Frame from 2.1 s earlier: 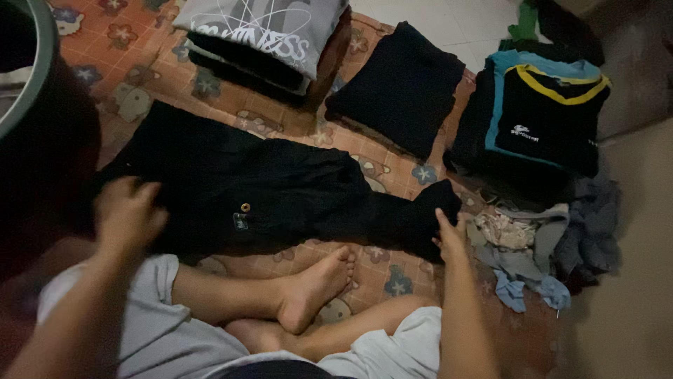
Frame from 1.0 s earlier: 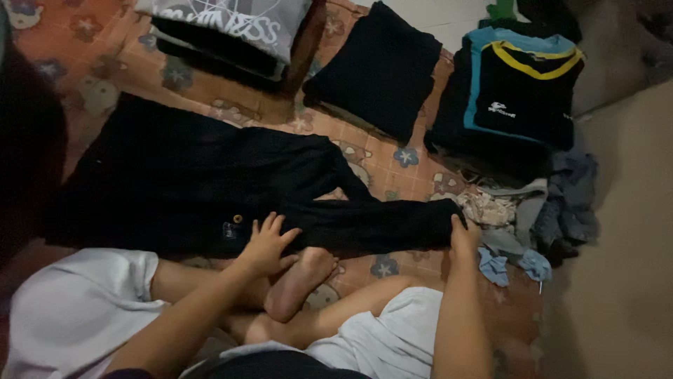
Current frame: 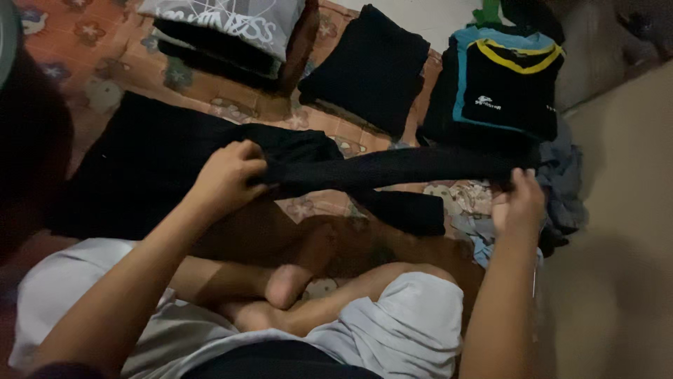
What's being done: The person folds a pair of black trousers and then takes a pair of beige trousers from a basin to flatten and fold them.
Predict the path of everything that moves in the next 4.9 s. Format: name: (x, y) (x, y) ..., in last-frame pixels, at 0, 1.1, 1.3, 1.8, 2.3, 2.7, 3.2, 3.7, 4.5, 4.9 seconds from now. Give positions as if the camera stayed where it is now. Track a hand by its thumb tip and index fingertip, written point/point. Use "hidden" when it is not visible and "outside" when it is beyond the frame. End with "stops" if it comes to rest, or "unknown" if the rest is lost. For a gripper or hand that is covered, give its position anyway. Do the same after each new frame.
black trousers: (226, 163) (239, 189) (239, 187) (241, 188) (235, 190) (237, 189) (235, 189) (247, 189) stops
left hand: (269, 189)/(260, 176) (262, 213)/(262, 192) (316, 208)/(317, 189) (381, 248)/(383, 223) (340, 213)/(340, 202) (359, 236)/(377, 215) (410, 260)/(415, 233) (334, 260)/(346, 243) (341, 258)/(347, 250) (348, 263)/(354, 248)
right hand: (520, 170)/(522, 158) (455, 235)/(456, 228) (440, 228)/(442, 213) (404, 251)/(407, 228) (368, 264)/(369, 233) (412, 273)/(418, 255) (451, 253)/(454, 248) (547, 329)/(564, 310) (560, 325)/(570, 319) (560, 330)/(571, 326)

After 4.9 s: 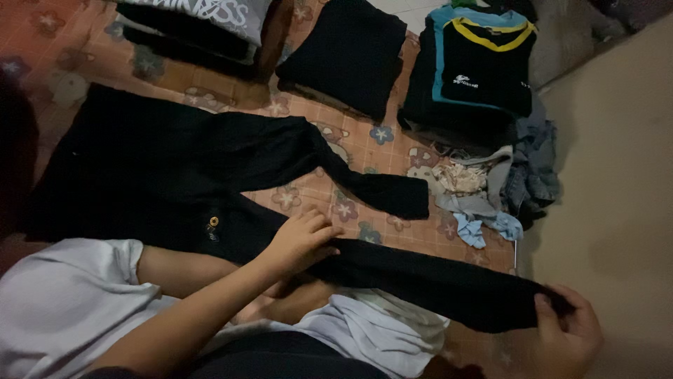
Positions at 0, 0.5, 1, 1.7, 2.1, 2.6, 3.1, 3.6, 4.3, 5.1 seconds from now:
black trousers: (225, 183) (226, 183) (229, 180) (231, 180) (227, 182) (225, 185) (228, 184) (228, 187) (231, 186) (241, 186)
left hand: (334, 250)/(339, 234) (342, 243)/(344, 228) (334, 237)/(335, 234) (311, 193)/(307, 187) (307, 197)/(308, 193) (366, 199)/(362, 194) (365, 211)/(366, 201) (389, 226)/(388, 212) (376, 207)/(364, 198) (227, 195)/(216, 189)
right hand: (539, 298)/(549, 293) (535, 293)/(545, 287) (538, 290)/(551, 285) (512, 248)/(512, 248) (526, 232)/(521, 227) (518, 212)/(518, 234) (544, 210)/(537, 234) (552, 230)/(544, 250) (555, 232)/(556, 244) (535, 205)/(536, 212)

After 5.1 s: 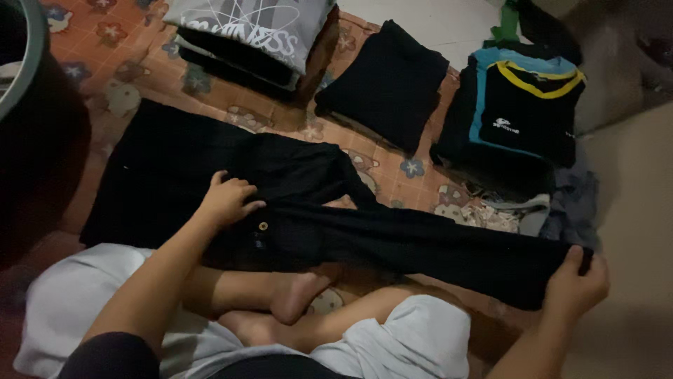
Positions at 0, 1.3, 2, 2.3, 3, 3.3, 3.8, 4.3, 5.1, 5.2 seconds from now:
black trousers: (276, 198) (277, 189) (273, 194) (277, 193) (282, 193) (283, 192) (258, 193) (272, 209) (264, 205) (258, 200)
left hand: (261, 205)/(250, 198) (244, 248)/(255, 226) (336, 258)/(339, 240) (331, 261)/(332, 256) (339, 256)/(336, 246) (331, 249)/(328, 244) (332, 261)/(334, 251) (207, 243)/(212, 231) (196, 231)/(190, 219) (184, 218)/(185, 205)
right hand: (575, 251)/(575, 258) (500, 240)/(512, 228) (482, 245)/(497, 228) (520, 246)/(534, 235) (554, 243)/(566, 228) (561, 265)/(573, 239) (570, 286)/(580, 272) (583, 265)/(597, 256) (595, 264)/(602, 244) (586, 256)/(589, 240)

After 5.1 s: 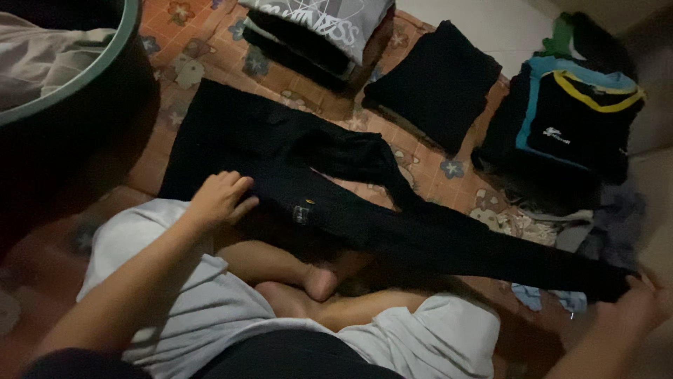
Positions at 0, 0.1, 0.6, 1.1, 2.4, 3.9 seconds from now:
black trousers: (313, 184) (309, 179) (334, 58) (297, 148) (314, 152) (323, 144)
left hand: (250, 200)/(246, 188) (241, 186)/(244, 175) outside (193, 164)/(209, 148) (317, 143)/(322, 139) (330, 213)/(340, 198)
right hand: (644, 286)/(654, 267) (634, 277)/(639, 261) (609, 208)/(619, 196) (472, 239)/(464, 229) (424, 216)/(428, 211) (366, 213)/(362, 208)

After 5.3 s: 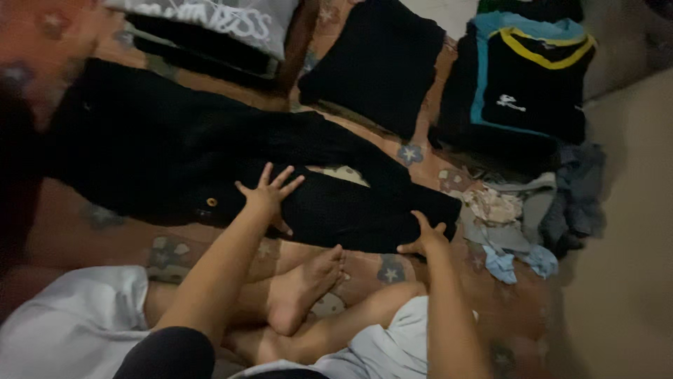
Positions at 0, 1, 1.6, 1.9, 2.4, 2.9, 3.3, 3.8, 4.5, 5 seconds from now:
black trousers: (250, 160) (257, 154) (259, 170) (255, 174) (237, 185) (243, 182) (244, 171) (240, 167) (248, 175) (257, 165)
left hand: (288, 238)/(301, 179) (342, 216)/(338, 188) (156, 197)/(134, 207) (143, 194)/(117, 195) (122, 188)/(96, 179) (217, 171)/(217, 154) (227, 158)/(229, 148) (272, 199)/(265, 166) (307, 250)/(313, 232) (365, 206)/(369, 184)
right hand: (402, 254)/(416, 213) (356, 214)/(359, 199) (261, 240)/(257, 216) (253, 243)/(244, 237) (250, 253)/(243, 246) (325, 199)/(337, 182) (322, 199)/(333, 179) (340, 184)/(347, 169) (358, 221)/(362, 199) (358, 252)/(348, 224)

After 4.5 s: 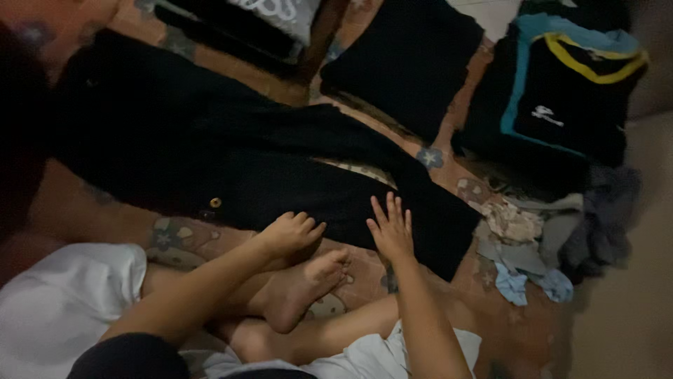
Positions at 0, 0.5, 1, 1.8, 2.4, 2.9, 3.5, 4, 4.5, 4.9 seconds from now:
black trousers: (258, 160) (268, 151) (269, 155) (269, 155) (269, 155) (271, 166) (279, 177) stops
left hand: (313, 245)/(321, 226) (377, 205)/(383, 182) (365, 207)/(373, 188) (318, 220)/(322, 171) (190, 168)/(203, 150) (81, 158)/(59, 167) (76, 170)/(27, 181) (241, 221)/(245, 160) (237, 189)/(236, 152) (182, 162)/(171, 134)
right hand: (368, 220)/(374, 197) (364, 251)/(357, 222) (380, 238)/(379, 235) (351, 194)/(367, 168) (380, 218)/(391, 200) (456, 246)/(468, 252) (465, 267)/(473, 265) (292, 211)/(293, 187) (301, 209)/(299, 187) (295, 205)/(296, 184)

